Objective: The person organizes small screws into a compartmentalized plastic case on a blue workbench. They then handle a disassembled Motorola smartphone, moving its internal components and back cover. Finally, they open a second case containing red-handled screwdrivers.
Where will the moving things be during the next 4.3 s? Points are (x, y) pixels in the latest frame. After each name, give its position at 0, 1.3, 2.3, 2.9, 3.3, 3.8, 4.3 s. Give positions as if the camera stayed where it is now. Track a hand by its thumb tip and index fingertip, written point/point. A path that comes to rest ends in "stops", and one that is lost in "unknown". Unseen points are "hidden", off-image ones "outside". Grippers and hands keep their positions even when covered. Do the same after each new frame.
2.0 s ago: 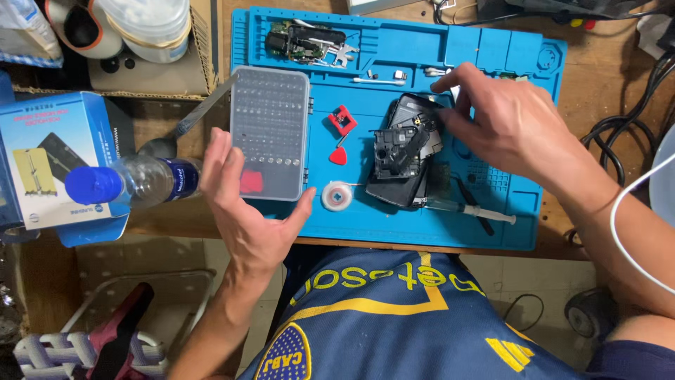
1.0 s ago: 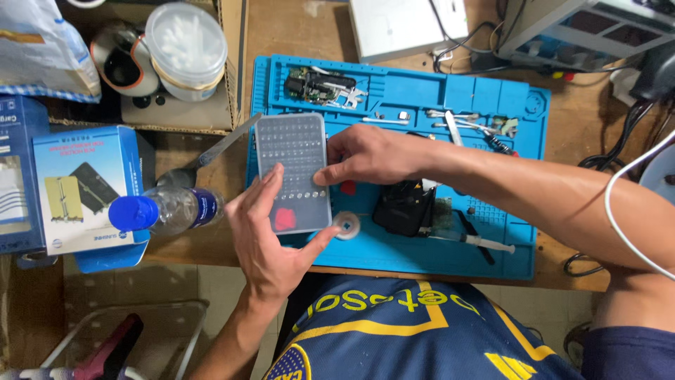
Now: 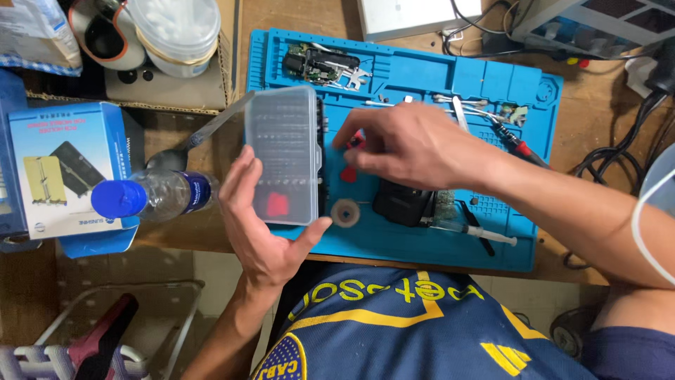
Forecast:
screwdriver bit case with clear lid: (285, 156) (283, 152) (284, 151) (276, 152) (273, 146) (280, 157) (299, 163)
red square magnetizer: (355, 139) (312, 199) stops
red triangular pry pick: (349, 174) hidden (350, 173) (310, 190) (279, 204) (287, 203) (287, 203)
left hand: (326, 225)/(254, 168) (256, 246)/(234, 166) (253, 244)/(234, 167) (248, 243)/(231, 170) (249, 246)/(228, 175) (263, 245)/(243, 171) (317, 218)/(308, 182)
right hand: (350, 164)/(338, 150) (316, 220)/(340, 189) (354, 184)/(368, 169) (337, 182)/(348, 176) (276, 209)/(285, 199) (316, 154)/(319, 147) outside

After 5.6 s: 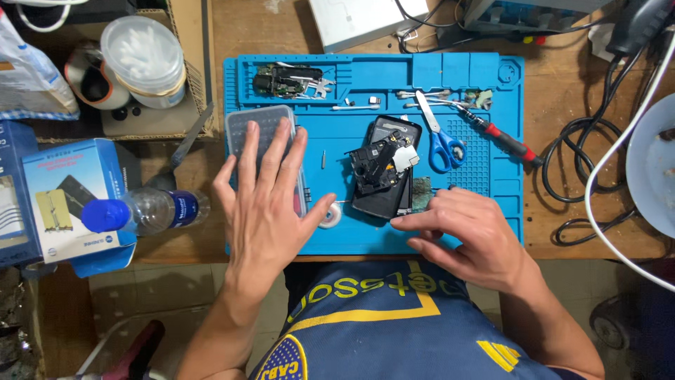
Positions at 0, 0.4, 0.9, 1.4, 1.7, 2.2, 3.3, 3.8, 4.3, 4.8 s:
screwdriver bit case with clear lid: (266, 164) (269, 162) (270, 163) (263, 165) (266, 161) (281, 160) (271, 160) (247, 158) (242, 158) (250, 157)
small metal screwdriver bit: (324, 159) (324, 159) (324, 159) (324, 159) (324, 159) (324, 159) (324, 159) (324, 160) (330, 173) (338, 190)
left hand: (331, 199)/(303, 136) (334, 201)/(299, 131) (321, 197)/(303, 131) (250, 211)/(209, 156) (307, 215)/(269, 163) (329, 206)/(312, 139) (232, 225)/(214, 176) (212, 239)/(188, 186) (216, 235)/(192, 188) (225, 232)/(196, 185)
right hand: (409, 246)/(396, 228) (420, 238)/(411, 230) (429, 245)/(421, 239) (406, 224)/(397, 214) (377, 244)/(390, 236) (475, 244)/(477, 246) (395, 182)/(409, 176) (320, 171)/(338, 148) (317, 162)/(327, 165) (323, 205)/(332, 191)

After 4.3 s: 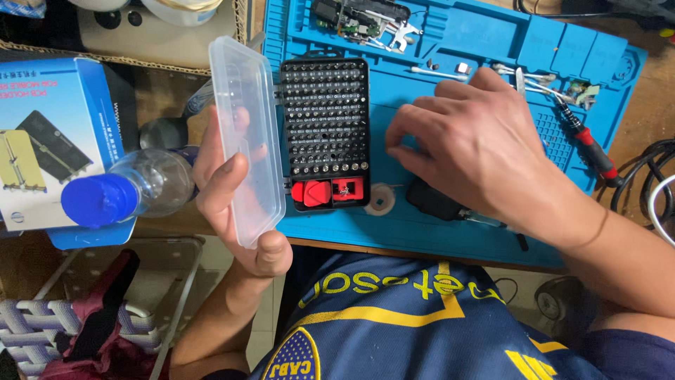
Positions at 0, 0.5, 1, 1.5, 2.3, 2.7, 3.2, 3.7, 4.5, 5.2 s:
screwdriver bit case with clear lid: (316, 135) (318, 134) (310, 131) (317, 133) (318, 137) (318, 137) (321, 136) (319, 135) (318, 133) (335, 132)
small metal screwdriver bit: (403, 158) (427, 192) (463, 241) (452, 206) (332, 154) (332, 152) hidden hidden hidden hidden
red and black screwdriver: (590, 145) (590, 145) (590, 145) (590, 145) (590, 145) (590, 145) (590, 145) (590, 145) (590, 145) (613, 159)
left hand: (273, 242)/(240, 167) (286, 240)/(248, 167) (301, 238)/(256, 165) (301, 236)/(258, 169) (293, 228)/(251, 169) (294, 225)/(252, 168) (296, 222)/(253, 168) (303, 221)/(257, 170) (339, 239)/(295, 173) (461, 235)/(442, 202)
right hand: (390, 142)/(403, 149) (414, 217)/(437, 206) (433, 246)/(555, 258) (477, 196)/(513, 164) (330, 155)/(344, 148) (338, 151)/(344, 163) (360, 182)/(338, 168) (393, 161)/(351, 150) (484, 205)/(473, 180) (627, 171)/(643, 174)

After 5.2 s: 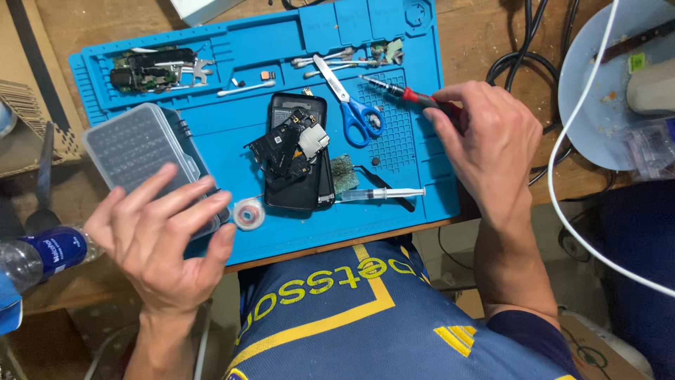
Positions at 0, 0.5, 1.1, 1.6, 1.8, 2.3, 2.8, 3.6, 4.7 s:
screwdriver bit case with clear lid: (151, 174) (149, 181) (149, 181) (149, 181) (149, 181) (132, 184) (89, 190) (64, 192) (142, 185)
small metal screwdriver bit: (363, 77) hidden hidden (287, 228) (260, 237) (211, 181) hidden hidden hidden
red and black screwdriver: (427, 101) (385, 203) (358, 192) (356, 187) (329, 197) (274, 137) (168, 164) (179, 177) (454, 158)
left hand: (232, 228)/(225, 204) (367, 227)/(373, 206) (307, 271)/(300, 257) (249, 242)/(263, 253) (236, 255)/(243, 263) (173, 229)/(144, 218) (56, 304)/(34, 277) (64, 301)/(28, 280) (230, 215)/(193, 150)
right hand: (423, 110)/(443, 106) (365, 197)/(363, 188) (361, 197)/(348, 180) (312, 226)/(318, 217) (287, 235)/(294, 230) (224, 181)/(226, 170) (122, 186)/(131, 172) (138, 187)/(109, 181) (432, 156)/(433, 146)

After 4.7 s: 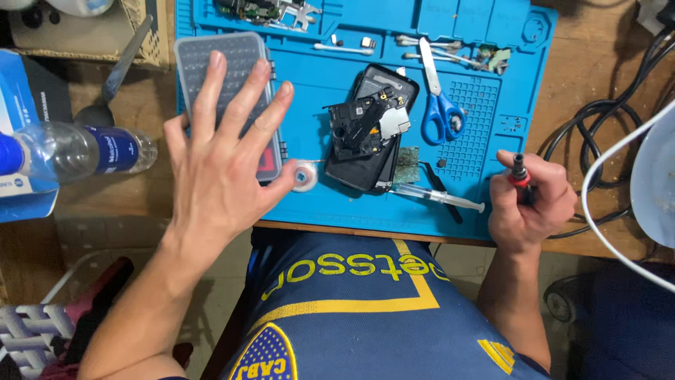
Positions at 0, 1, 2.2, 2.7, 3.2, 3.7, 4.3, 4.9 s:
screwdriver bit case with clear lid: (229, 109) (205, 101) (200, 103) stops
red and black screwdriver: (522, 182) (522, 173) (519, 174) (521, 173) (517, 171) (514, 168) (509, 163) (506, 161)
round desoldering wick spool: (303, 176) (299, 176) (296, 83) (366, 35) (372, 17) stops
black plastic phone midframe cover: (354, 129) (354, 129) (354, 129) (354, 129) (354, 129) (358, 133) (346, 128) (308, 118)
narrow black phone speaker module: (366, 122) (366, 122) (366, 122) (366, 122) (366, 122) (366, 125) (333, 116) (298, 107)
left hand: (294, 168)/(290, 90) (299, 186)/(288, 165) (308, 88)/(309, 72) (374, 34)/(388, 5) (380, 12)/outside (374, 178)/(373, 96) (356, 170)/(347, 107) (331, 146)/(283, 74)
right hand: (506, 172)/(510, 163) (505, 166)/(512, 156) (501, 166)/(508, 156) (501, 169)/(511, 159) (498, 168)/(506, 158) (496, 166)/(502, 156) (492, 163)/(498, 154) (488, 160)/(493, 150)

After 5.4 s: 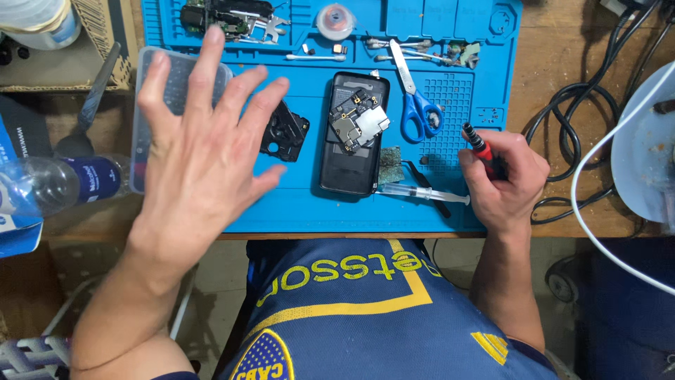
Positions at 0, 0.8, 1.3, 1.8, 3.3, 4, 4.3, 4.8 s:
red and black screwdriver: (484, 153) (485, 148) (485, 146) (484, 144) (495, 154) stops
narrow black phone speaker module: (283, 121) (288, 110) (287, 102) (289, 112) (280, 85) hidden hidden hidden
phone motherboard with silver shields: (360, 120) (360, 120) (360, 120) (360, 120) (360, 120) (360, 120) (359, 129) (271, 113)
left hand: (284, 174)/(279, 82) (282, 127)/(267, 105) (280, 113)/(268, 105) (290, 129)/(274, 102) (267, 94)/(278, 90) (378, 168)/(374, 84) (370, 158)/(381, 91) (291, 136)/(251, 56)
right hand: (467, 154)/(472, 145) (468, 152)/(474, 140) (468, 151)/(475, 139) (469, 150)/(472, 135) (478, 153)/(482, 141) (476, 155)/(482, 145) stops

